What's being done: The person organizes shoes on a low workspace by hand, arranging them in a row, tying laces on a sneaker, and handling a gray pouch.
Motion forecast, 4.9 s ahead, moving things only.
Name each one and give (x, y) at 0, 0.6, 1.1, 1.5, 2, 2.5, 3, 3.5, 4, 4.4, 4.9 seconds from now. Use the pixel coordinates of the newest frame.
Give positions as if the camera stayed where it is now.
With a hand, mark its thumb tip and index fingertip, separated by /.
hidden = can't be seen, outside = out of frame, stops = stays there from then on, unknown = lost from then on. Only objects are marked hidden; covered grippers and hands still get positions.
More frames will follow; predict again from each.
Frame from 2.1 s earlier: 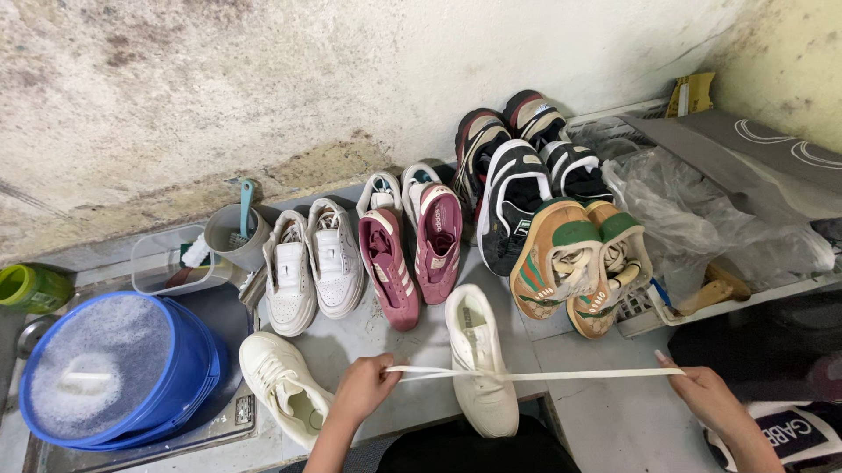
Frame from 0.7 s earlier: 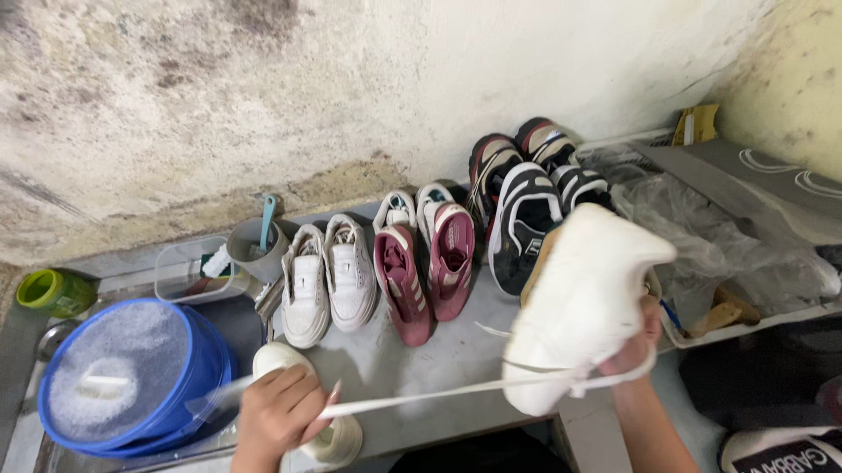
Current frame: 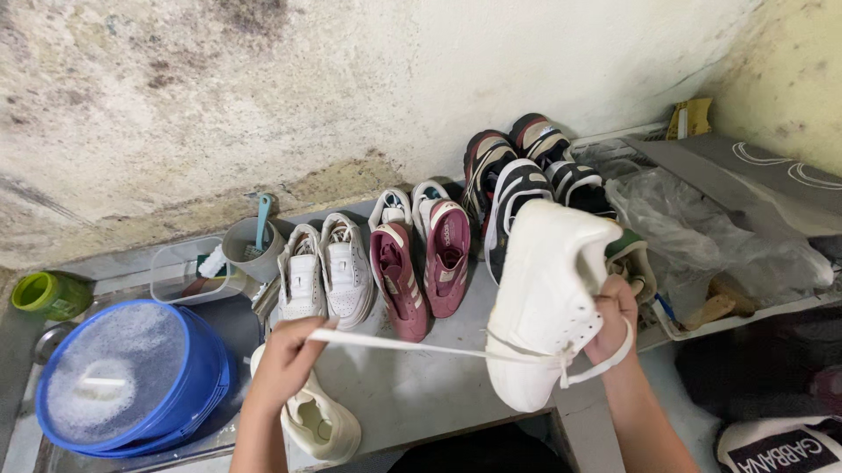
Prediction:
cream white sneaker: (546, 302) (476, 365) (479, 368) (480, 363) (491, 381) (501, 373) (501, 370) (492, 369) (488, 346) stops
white shoelace: (447, 349) (464, 337) (492, 339) (477, 365) (495, 389) (502, 378) (499, 386) (489, 407) (489, 384) (491, 394) (491, 364)
left hand: (330, 332)/(326, 338) (429, 249)/(437, 261) (458, 360)/(457, 347) (466, 386)/(467, 370) (481, 413)/(480, 400) (496, 401)/(493, 392) (487, 408)/(477, 402) (459, 412)/(448, 401) (436, 372)/(427, 376) (404, 380)/(400, 385) (360, 341)/(366, 350)
right hand: (590, 298)/(599, 309) (498, 357)/(506, 346) (529, 352)/(528, 333) (481, 392)/(483, 387) (503, 419)/(504, 412) (502, 409)/(503, 400) (511, 423)/(515, 411) (526, 430)/(534, 424) (554, 378)/(563, 390) (571, 386)/(587, 402) (625, 341)/(633, 381)

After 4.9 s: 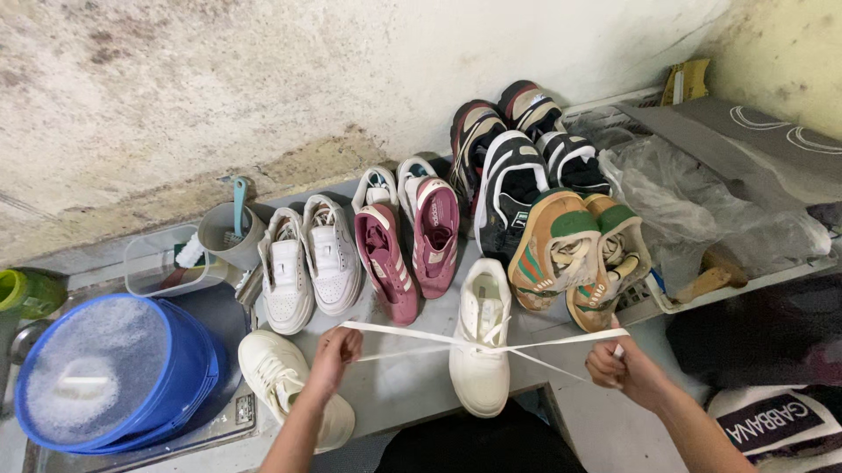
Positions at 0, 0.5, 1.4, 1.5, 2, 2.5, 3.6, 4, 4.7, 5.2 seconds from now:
cream white sneaker: (480, 339) (480, 339) (480, 339) (480, 339) (469, 331) (467, 341) (417, 339) (416, 342) (425, 338) (419, 342)
white shoelace: (484, 347) (489, 353) (470, 319) (469, 323) (435, 329) (426, 322) (170, 388) (120, 393) (348, 343) (351, 341)
left hand: (349, 329)/(356, 338) (289, 316)/(296, 316) (377, 256)/(381, 223) (436, 295)/(444, 278) (482, 372)/(468, 346) (471, 374)/(458, 349) outside outside (404, 373)/(399, 373) (376, 352)/(358, 328)
right hand: (618, 319)/(627, 359) (645, 320)/(648, 331) (543, 290)/(549, 247) (527, 305)/(532, 263) (480, 299)/(473, 284) (488, 273)/(479, 270) (488, 305)/(475, 299) (477, 300)/(479, 300) (419, 368)/(412, 353) (412, 356)/(404, 342)

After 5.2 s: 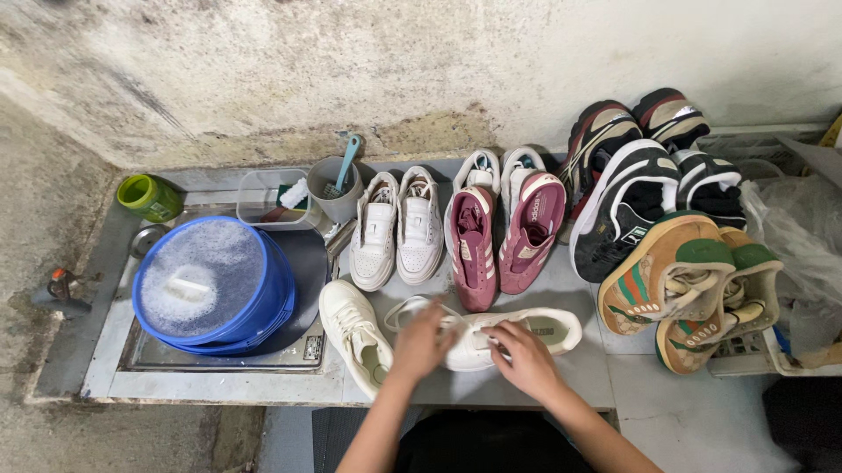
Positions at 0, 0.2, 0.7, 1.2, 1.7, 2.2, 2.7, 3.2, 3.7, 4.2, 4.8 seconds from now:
cream white sneaker: (510, 336) (512, 338) (504, 344) (504, 344) (504, 344) (511, 341) (508, 345) (509, 344) (497, 338) (422, 278) (369, 280)
cream white sneaker: (357, 339) (357, 339) (357, 339) (357, 339) (357, 339) (357, 339) (357, 339) (357, 339) (357, 339) (362, 348) (295, 313)
white shoelace: (428, 315) (422, 324) (444, 274) (506, 299) (618, 323) (524, 333) (537, 339) (544, 338) (515, 332) hidden hidden
white shoelace: (351, 323) (351, 323) (351, 323) (351, 323) (351, 323) (351, 323) (351, 323) (351, 323) (351, 323) (352, 336) (267, 303)
left hand: (451, 333)/(438, 306) (474, 335)/(462, 323) (451, 279)/(450, 274) (457, 252)/(459, 253) (530, 318)/(529, 304) (521, 346)/(516, 337) (520, 362)/(515, 330) (510, 352)/(512, 335) (395, 339)/(386, 325) (374, 364)/(358, 363) (271, 344)/(285, 336)
right hand: (488, 347)/(482, 331) (476, 349)/(480, 327) (460, 360)/(499, 290) (548, 287)/(513, 276) (666, 291)/(658, 294) (533, 348)/(532, 331) (552, 342)/(546, 325) (560, 342)/(575, 318) (538, 313)/(528, 281) (460, 229)/(438, 207) (394, 236)/(383, 216)

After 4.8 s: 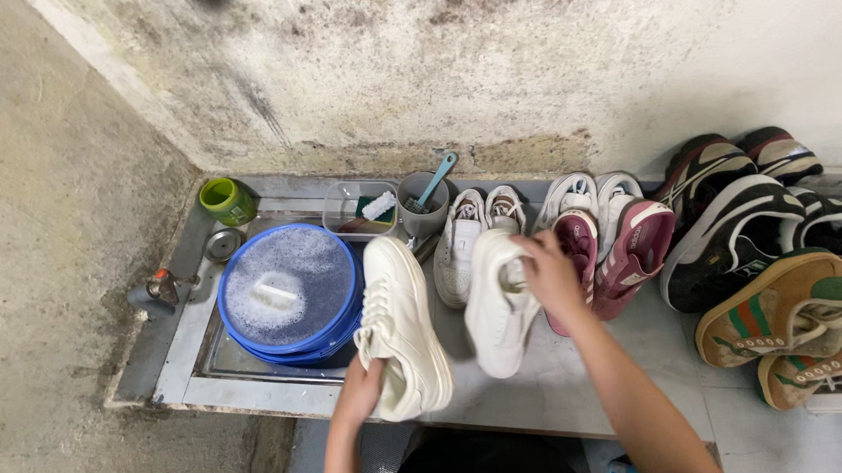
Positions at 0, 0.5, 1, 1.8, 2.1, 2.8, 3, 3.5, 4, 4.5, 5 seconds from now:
cream white sneaker: (501, 302) (458, 305) (469, 311) stops
cream white sneaker: (400, 328) (398, 308) (544, 321) (598, 371) (593, 371) (609, 370) (612, 373) (612, 377) (614, 372) (623, 385) (632, 375)
white shoelace: (375, 315) (364, 297) (543, 305) (591, 372) (584, 365) (607, 365) (615, 366) (604, 370) (599, 362) (635, 354) (624, 367)
left hand: (380, 358)/(387, 351) (385, 329)/(390, 312) (501, 336)/(493, 321) (545, 355)/(562, 349) (544, 360)/(559, 350) (556, 358)/(574, 349) (559, 359)/(577, 349) (562, 362)/(579, 351) (562, 363)/(580, 349) (566, 368)/(583, 352) (604, 397)/(597, 384)
right hand: (523, 260)/(513, 240) (471, 263)/(472, 240) (635, 300)/(646, 283) (609, 363)/(611, 359) (590, 367)/(589, 357) (640, 349)/(636, 341) (674, 364)/(680, 346) (609, 355)/(611, 351) (608, 350)/(607, 345) (669, 307)/(676, 286) (613, 405)/(619, 394)

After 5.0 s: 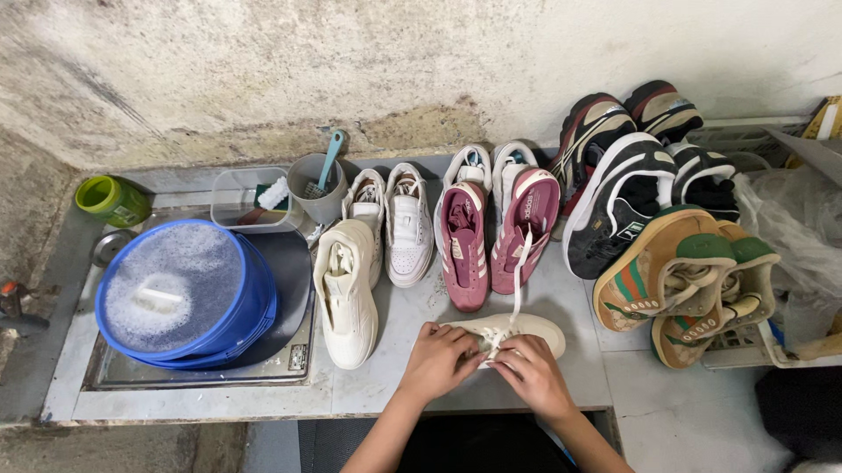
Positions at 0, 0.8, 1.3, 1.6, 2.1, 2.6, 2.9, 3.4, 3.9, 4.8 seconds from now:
cream white sneaker: (500, 340) (500, 337) (503, 338) (504, 339) (509, 339) (502, 364) (482, 361) (430, 358) (429, 341) (424, 334)
white shoelace: (503, 331) (499, 332) (499, 337) (514, 337) (537, 335) (510, 356) (490, 365) (434, 370) (431, 352) (425, 346)
left hand: (480, 364)/(474, 352) (484, 355)/(473, 346) (490, 372)/(480, 352) (485, 372)/(482, 353) (497, 370)/(483, 354) (487, 378)/(496, 368) (456, 370)/(468, 362) (404, 358)/(409, 358) (401, 352)/(409, 339) (373, 301)/(365, 283)
right hand: (493, 370)/(497, 359) (516, 352)/(518, 345) (511, 367)/(503, 348) (547, 353)/(548, 349) (615, 331)/(607, 313) (520, 374)/(499, 325) (498, 360)/(503, 347) (442, 362)/(435, 312) (437, 333)/(430, 320) (449, 370)/(454, 363)

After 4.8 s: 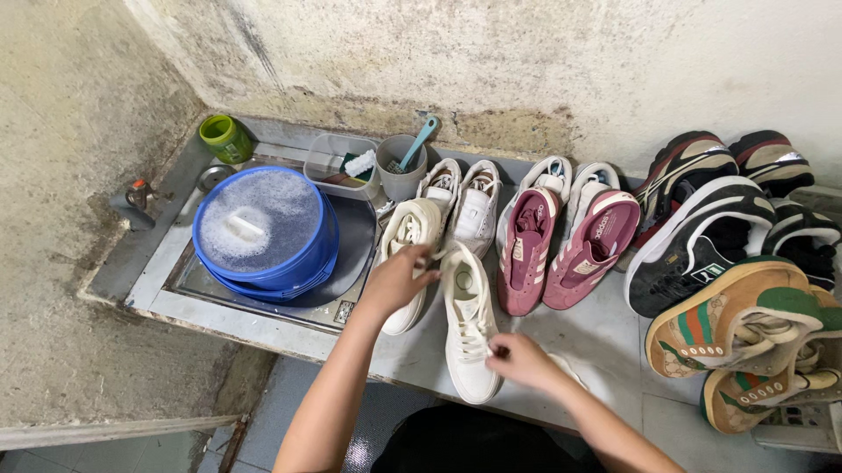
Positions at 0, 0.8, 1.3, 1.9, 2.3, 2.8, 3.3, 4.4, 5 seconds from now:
cream white sneaker: (470, 323) (471, 327) (473, 329) (472, 344) (471, 342) (477, 344) (476, 351) stops
white shoelace: (471, 331) (474, 337) (475, 338) (473, 356) (473, 354) (478, 355) (477, 350) (479, 344) (478, 355)
left hand: (437, 273)/(433, 257) (463, 340)/(455, 324) (457, 336)/(456, 325) (448, 359)/(450, 351) (453, 362)/(447, 346) (453, 373)/(453, 350) (430, 358)/(423, 354) (390, 355)/(397, 354) (465, 355)/(458, 338)
right hand: (486, 363)/(491, 359) (485, 337)/(485, 325) (489, 336)/(490, 326) (492, 368)/(493, 356) (496, 368)/(494, 356) (503, 367)/(502, 354) (525, 359)/(534, 357) (571, 346)/(564, 351) (486, 357)/(490, 343)

